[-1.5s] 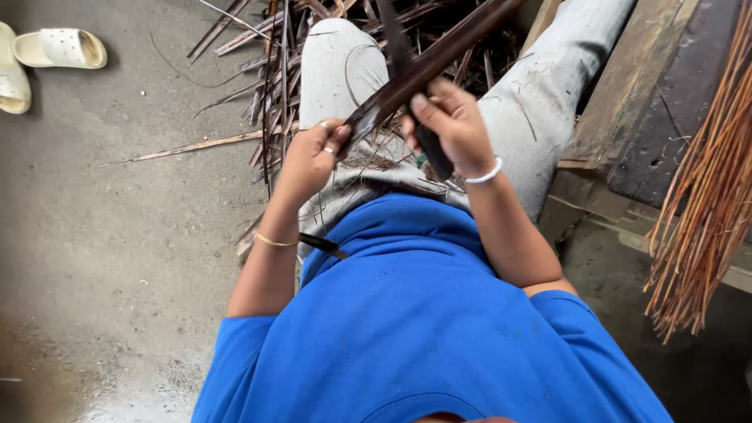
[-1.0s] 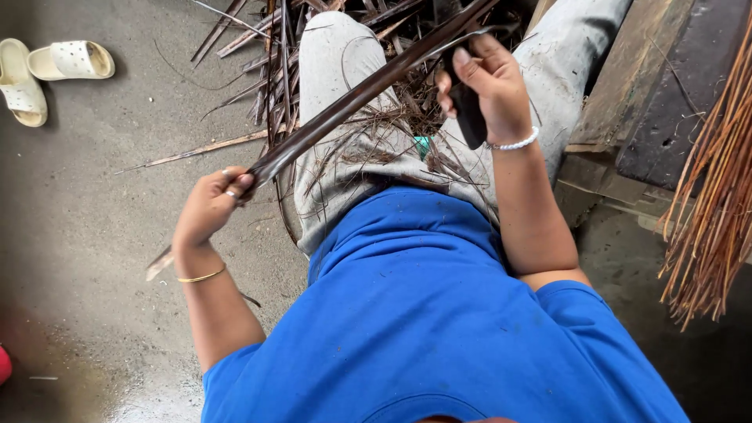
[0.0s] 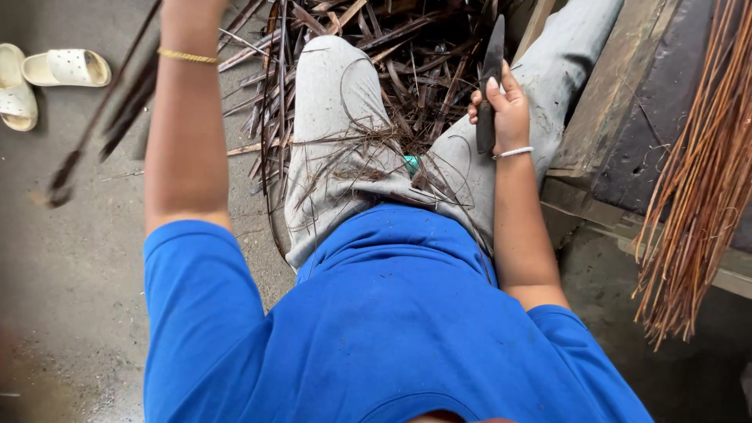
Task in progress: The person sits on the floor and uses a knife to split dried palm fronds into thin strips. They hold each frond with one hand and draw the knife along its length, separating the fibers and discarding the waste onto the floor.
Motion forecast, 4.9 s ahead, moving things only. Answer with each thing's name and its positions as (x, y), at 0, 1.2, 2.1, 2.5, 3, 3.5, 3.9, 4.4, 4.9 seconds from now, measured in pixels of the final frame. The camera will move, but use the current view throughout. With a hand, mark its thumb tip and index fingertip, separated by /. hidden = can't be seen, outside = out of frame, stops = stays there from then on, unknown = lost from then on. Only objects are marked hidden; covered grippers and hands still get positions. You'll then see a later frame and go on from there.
dark-bladed knife: (490, 85) (372, 167) (381, 176) (386, 185) (396, 181) (422, 145) (439, 130) (455, 122) (477, 118)
dried brown palm frond with thin midrib: (147, 24) (388, 94) (421, 108) (419, 121) (420, 116) (402, 122) (391, 132) (389, 137) (374, 162)
left hand: outside/(194, 11) (362, 173)/(359, 166) (364, 179)/(372, 187) (363, 184)/(367, 191) (345, 193)/(351, 203) (315, 204)/(321, 218) (300, 213)/(303, 207) (284, 216)/(295, 212) (240, 257)/(248, 250)
right hand: (489, 80)/(500, 55) (371, 172)/(349, 133) (389, 185)/(368, 146) (391, 193)/(373, 155) (400, 192)/(386, 140) (423, 153)/(414, 101) (437, 132)/(437, 77) (452, 129)/(456, 73) (474, 112)/(476, 70)

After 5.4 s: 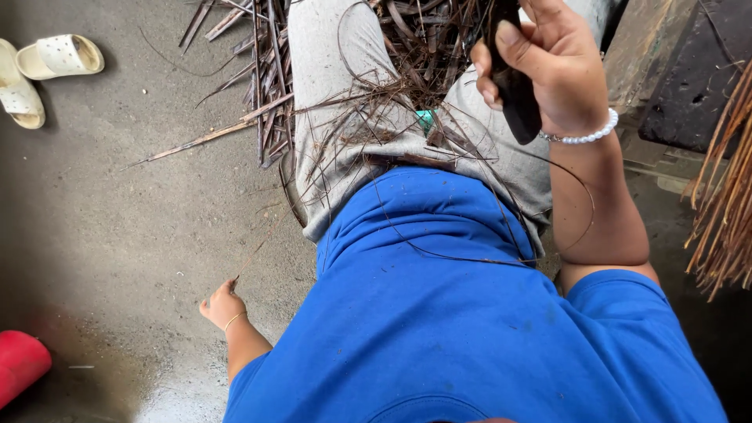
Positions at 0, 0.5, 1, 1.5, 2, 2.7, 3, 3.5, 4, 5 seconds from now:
dark-bladed knife: (508, 45) (545, 37) (378, 126) (439, 76) (460, 62) (478, 73) (472, 68) (441, 88) (537, 43) (530, 56)
dried brown palm frond with thin midrib: (358, 141) (230, 240) (381, 38) (401, 67) (409, 68) (412, 76) (404, 80) (400, 84) (409, 75) (445, 81)
left hand: (225, 294)/(235, 277) (244, 255)/(243, 257) (360, 120)/(366, 115) (353, 149)/(362, 134) (337, 163)/(350, 151) (321, 183)/(341, 169) (304, 192)/(329, 172) (287, 182)/(302, 166) (269, 188)/(280, 176) (396, 132)/(410, 132)
right hand: (499, 34)/outside outside/(545, 15) (383, 135)/(360, 90) (442, 93)/(428, 24) (463, 74)/(460, 1) (478, 85)/(477, 8) (476, 85)/(470, 9) (451, 111)/(434, 39) (534, 34)/outside (532, 65)/outside

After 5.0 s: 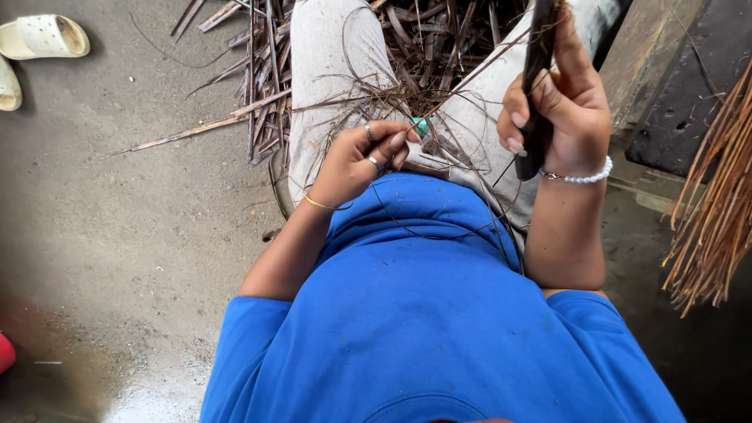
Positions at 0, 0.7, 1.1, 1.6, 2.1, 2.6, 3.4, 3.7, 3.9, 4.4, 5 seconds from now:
dark-bladed knife: (538, 73) (517, 85) (490, 93) (509, 88) (479, 99) (534, 88) (497, 81) (458, 87) (587, 54) (381, 152) (494, 83)
dried brown palm frond with thin midrib: (452, 92) (437, 100) (418, 118) (408, 126) (399, 123) (400, 136) (364, 155) (335, 168) (307, 189) (130, 186) (220, 178)
left hand: (400, 139)/(414, 140) (381, 149)/(394, 151) (367, 159)/(376, 157) (338, 177)/(347, 176) (371, 146)/(388, 140) (377, 147)/(385, 164) (345, 163)/(350, 185) (318, 177)/(323, 194) (291, 184)/(301, 195) (146, 182)/(62, 232) (9, 285)/(15, 314)
right hand: (539, 82)/(566, 11) (519, 94)/(534, 23) (493, 112)/(495, 40) (509, 103)/(519, 26) (484, 124)/(484, 55) (536, 99)/(550, 24) (503, 96)/(505, 25) (463, 100)/(455, 39) (604, 2)/(610, 9) (389, 169)/(347, 128) (507, 66)/outside

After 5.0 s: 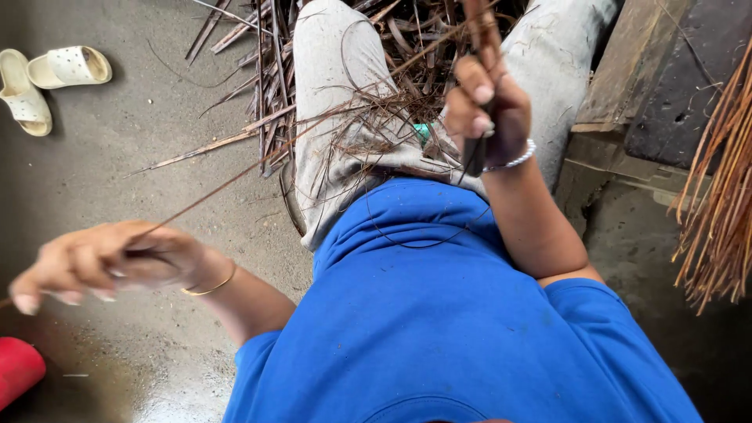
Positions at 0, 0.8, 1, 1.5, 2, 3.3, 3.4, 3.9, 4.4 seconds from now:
dark-bladed knife: (479, 88) (419, 113) (420, 125) (416, 125) (496, 56) (520, 32) (520, 38) (467, 34) (469, 14)
dried brown palm frond with thin midrib: (217, 190) (395, 115) (400, 122) (390, 129) (359, 145) (380, 139) (401, 145) outside hidden
left hand: (30, 296)/(34, 322) (387, 127)/(406, 130) (386, 129)/(397, 120) (376, 143)/(391, 143) (344, 163)/(353, 174) (357, 171)/(355, 185) (368, 155)/(380, 162) outside outside
right hand: (490, 72)/(474, 3) (429, 130)/(414, 81) (428, 136)/(407, 82) (425, 135)/(401, 98) (496, 50)/(484, 10) (529, 5)/(535, 13) (520, 18)/(532, 26) (467, 39)/(474, 12) (472, 24)/outside

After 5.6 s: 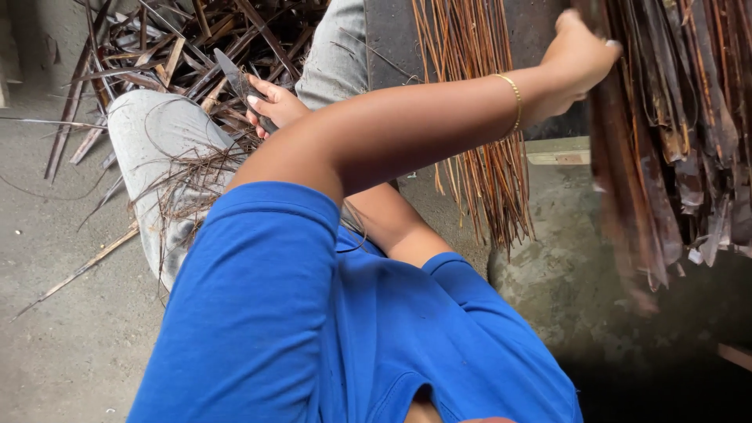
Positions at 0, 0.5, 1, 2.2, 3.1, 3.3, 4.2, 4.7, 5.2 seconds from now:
dark-bladed knife: (247, 94) (265, 106) (279, 116) (308, 99) (222, 168) (231, 231) (217, 230) (206, 221) (218, 265)
dried gray-brown palm frond: (611, 129) (374, 136) (139, 143) (257, 211) (185, 171) (185, 149) (207, 124) (208, 125) (238, 145)
dried orange-brown palm frond: (629, 147) (398, 143) (137, 139) (240, 177) (152, 202) stops
right hand: (312, 115)/(308, 99) (258, 120)/(252, 112) (271, 111)/(267, 91) (296, 87)/(292, 68) (226, 176)/(195, 147) (233, 227)/(196, 206) (219, 232)/(181, 210) (208, 222)/(181, 203) (228, 263)/(186, 266)

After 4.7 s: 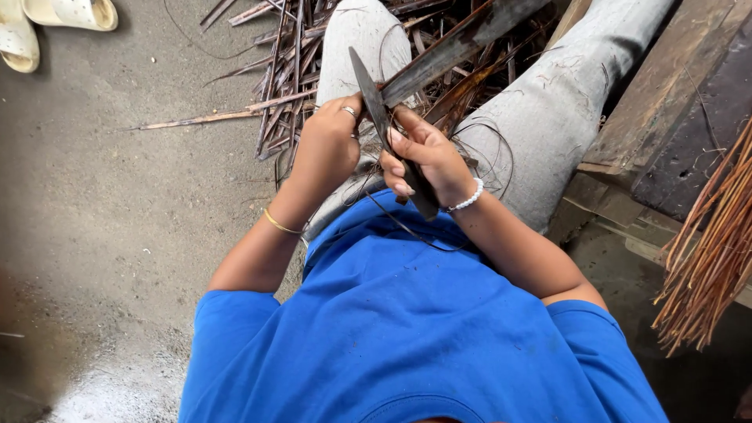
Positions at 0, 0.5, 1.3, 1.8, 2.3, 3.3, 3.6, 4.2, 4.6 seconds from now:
dark-bladed knife: (391, 135) (400, 183) (396, 175) (417, 117) (413, 100) (418, 96) (461, 67) (570, 49) (564, 53)
dried gray-brown palm frond: (458, 47) (496, 83) (436, 70) (423, 85) (378, 103) (406, 76) (379, 79) (276, 79) outside
left hand: (349, 119)/(364, 102) (359, 162)/(355, 176) (364, 153)/(361, 167) (345, 179)/(345, 188) (275, 226)/(276, 234) (316, 162)/(330, 157) (242, 167)/(257, 161) (52, 136)/(67, 132) outside
right hand: (392, 137)/(381, 105) (408, 186)/(373, 168) (402, 180)/(375, 145) (414, 120)/(405, 104) (409, 98)/(398, 74) (416, 99)/(406, 79) (455, 66)/(447, 45) (579, 34)/(578, 29) (570, 38)/(577, 27)

